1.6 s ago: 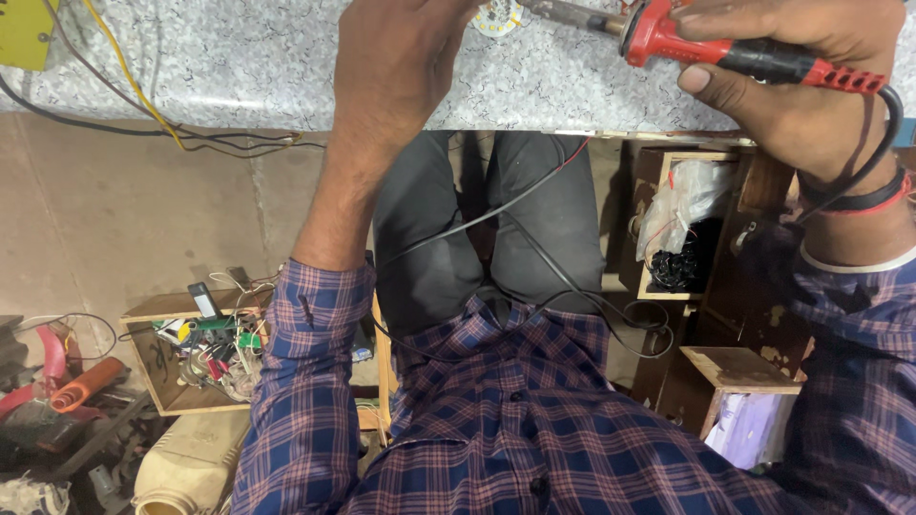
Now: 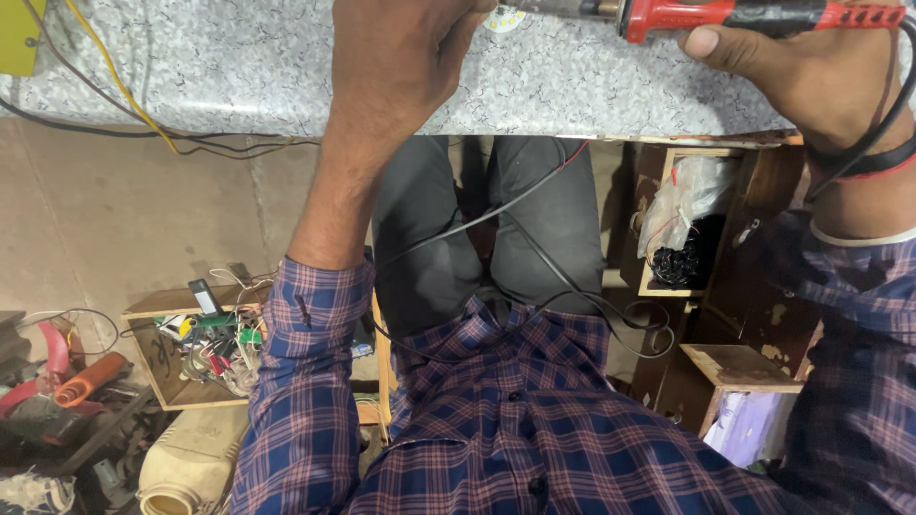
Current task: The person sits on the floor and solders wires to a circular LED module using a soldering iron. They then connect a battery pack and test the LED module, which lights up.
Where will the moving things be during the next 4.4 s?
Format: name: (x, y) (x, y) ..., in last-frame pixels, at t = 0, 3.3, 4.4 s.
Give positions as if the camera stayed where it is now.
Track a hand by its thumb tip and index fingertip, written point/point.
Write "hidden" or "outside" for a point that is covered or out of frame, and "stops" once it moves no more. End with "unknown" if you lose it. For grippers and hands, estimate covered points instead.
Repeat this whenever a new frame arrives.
black power cord with red and black leads: (498, 212) (498, 212) (525, 225)
right hand: (703, 54)/(724, 30) (771, 151)/(764, 127) (566, 236)/(585, 238)

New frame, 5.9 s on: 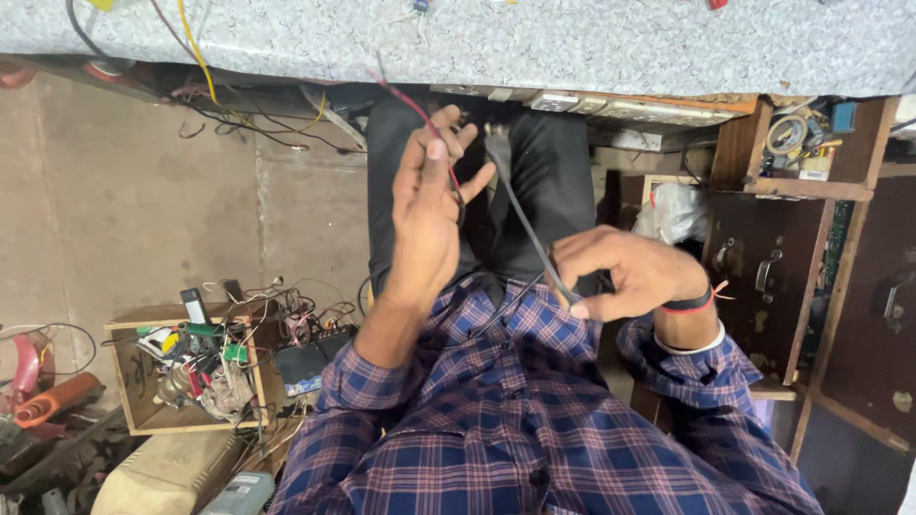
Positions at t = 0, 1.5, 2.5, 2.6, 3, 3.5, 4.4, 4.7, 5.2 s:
black power cord with red and black leads: (541, 260) (611, 319) (595, 310) (587, 316) (533, 188) (436, 195) (420, 140) stops
left hand: (441, 151)/(464, 151) (539, 126)/(555, 149) (418, 96)/(407, 72) (426, 97)/(415, 81) (497, 123)/(495, 119) (428, 106)/(425, 97) (409, 70)/(392, 68) (414, 72)/(397, 73) (392, 66)/(383, 62)
right hand: (570, 307)/(569, 298) (805, 191)/(785, 193) unknown

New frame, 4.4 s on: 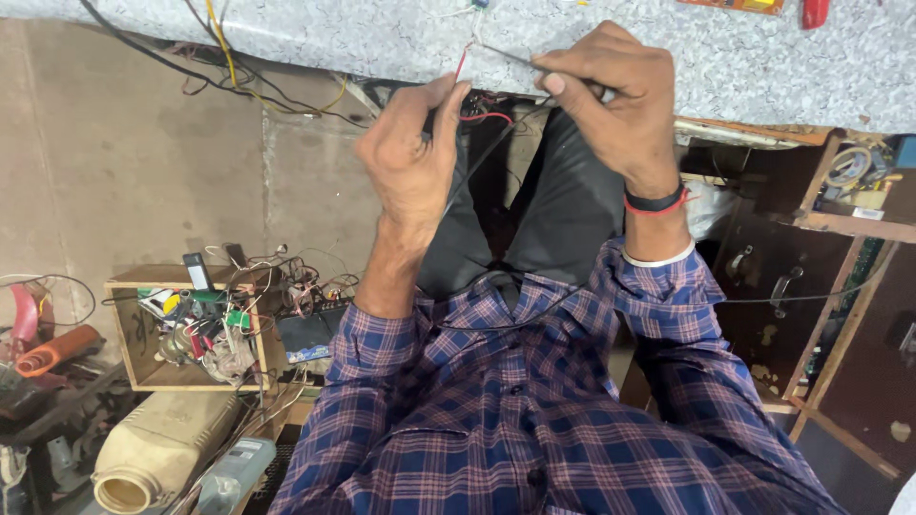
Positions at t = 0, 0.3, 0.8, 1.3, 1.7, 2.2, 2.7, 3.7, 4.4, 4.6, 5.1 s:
black power cord with red and black leads: (469, 169) (472, 163) (473, 166) (454, 165) (454, 166) (457, 164) (456, 165) (453, 159) (453, 148) (449, 140) (453, 130)
left hand: (460, 87)/(443, 84) (465, 90)/(448, 90) (443, 82)/(434, 77) (417, 59)/(408, 60) (422, 51)/(410, 57) (425, 45)/(410, 60) (424, 44)/(411, 60) (422, 44)/(409, 57) (412, 35)/(401, 48) (407, 32)/(396, 44) (407, 31)/(392, 41)
right hand: (545, 76)/(541, 59) (541, 80)/(538, 61) (571, 67)/(563, 52) (558, 65)/(549, 43) (558, 63)/(549, 43) (554, 64)/(550, 45) (556, 65)/(552, 45) (553, 67)/(545, 43) (546, 60)/(536, 36) stops

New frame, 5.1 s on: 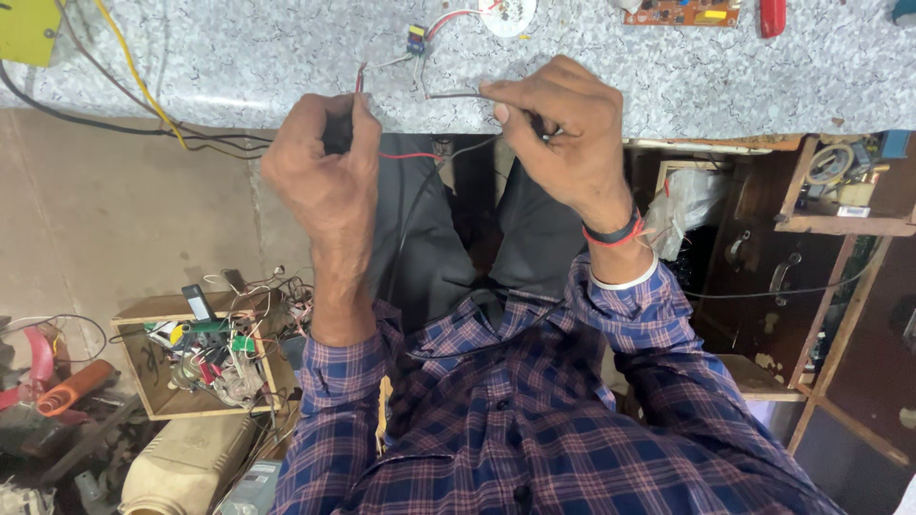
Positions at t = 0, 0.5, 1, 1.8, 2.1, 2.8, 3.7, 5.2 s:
black power cord with red and black leads: (421, 193) (412, 161) (409, 129) (411, 124) (409, 132) (410, 135) (409, 139) (422, 140)
left hand: (362, 99)/(348, 111) (353, 89)/(341, 93) (351, 75)/(339, 83) stops
right hand: (503, 109)/(491, 88) (497, 94)/(486, 74) (491, 79)/(479, 57) (490, 78)/(478, 56) (489, 79)/(478, 60) (491, 85)/(481, 63) (490, 88)/(481, 67) (545, 44)/(545, 5)

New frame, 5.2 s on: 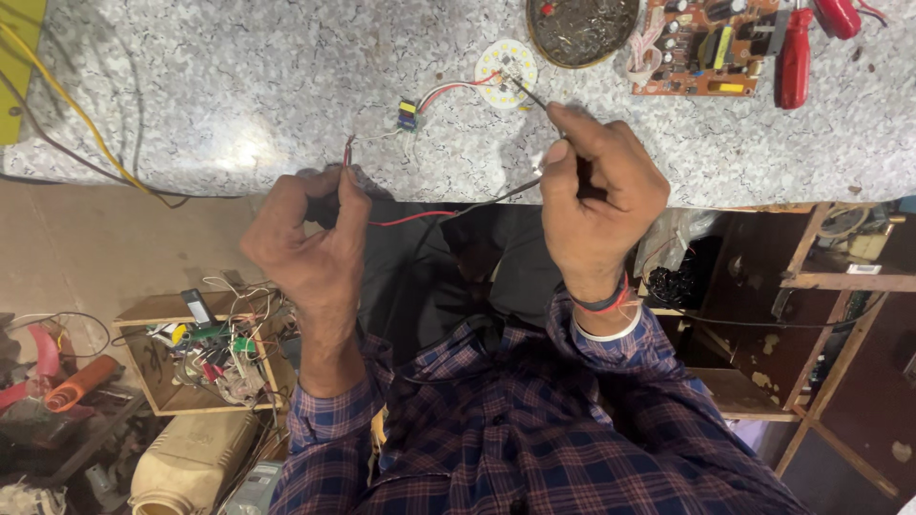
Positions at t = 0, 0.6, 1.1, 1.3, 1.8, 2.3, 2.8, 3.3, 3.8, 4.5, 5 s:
black power cord with red and black leads: (424, 239) (420, 231) (427, 231) (426, 231) (427, 234) (428, 237) (429, 241) (428, 244) (429, 245) (422, 272) (411, 300)
left hand: (349, 172)/(335, 181) (349, 173)/(335, 184) (351, 172)/(337, 184) (351, 173)/(337, 184) (352, 175)/(338, 186) (353, 178)/(339, 189) (354, 180)/(340, 191) (354, 182)/(341, 192) (355, 182)/(342, 193) (359, 193)/(344, 201) (356, 203)/(342, 224)
right hand: (556, 142)/(557, 108) (546, 152)/(534, 121) (552, 145)/(553, 109) (551, 145)/(550, 110) (554, 148)/(553, 113) (550, 143)/(549, 105) (549, 144)/(546, 107) (553, 145)/(555, 110) (557, 149)/(557, 116) (574, 157)/(576, 132) (568, 172)/(567, 146)

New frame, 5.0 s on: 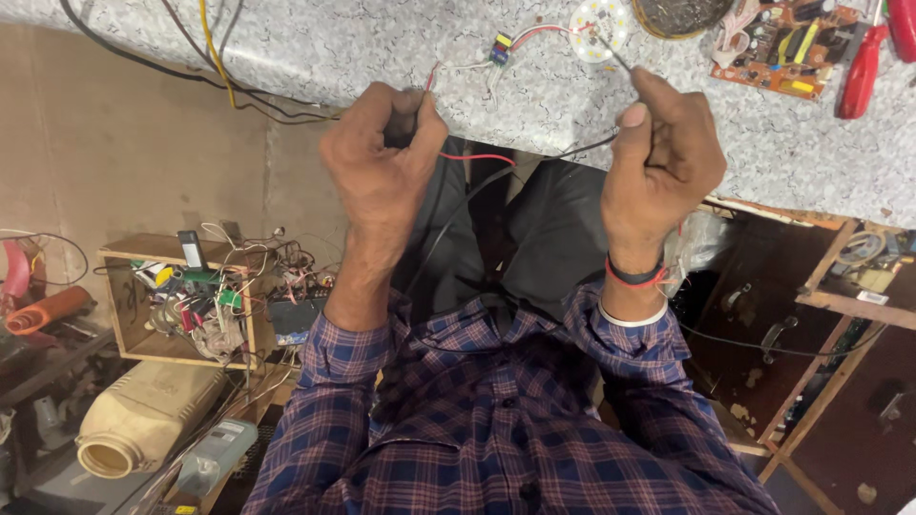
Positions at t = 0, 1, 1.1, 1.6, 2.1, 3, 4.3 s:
black power cord with red and black leads: (461, 209) (446, 202) (450, 200) (473, 197) (495, 223) (564, 372) (559, 389)
left hand: (431, 98)/(412, 117) (438, 96)/(418, 120) (438, 97)/(417, 121) (436, 106)/(419, 116) (472, 201)/(463, 191) (615, 285)/(612, 288) (547, 262)/(549, 242)
right hand: (638, 105)/(644, 78) (558, 162)/(551, 148) (560, 164)/(551, 146) (583, 151)/(587, 125) (563, 186)/(590, 170) (907, 297)/(887, 298) outside

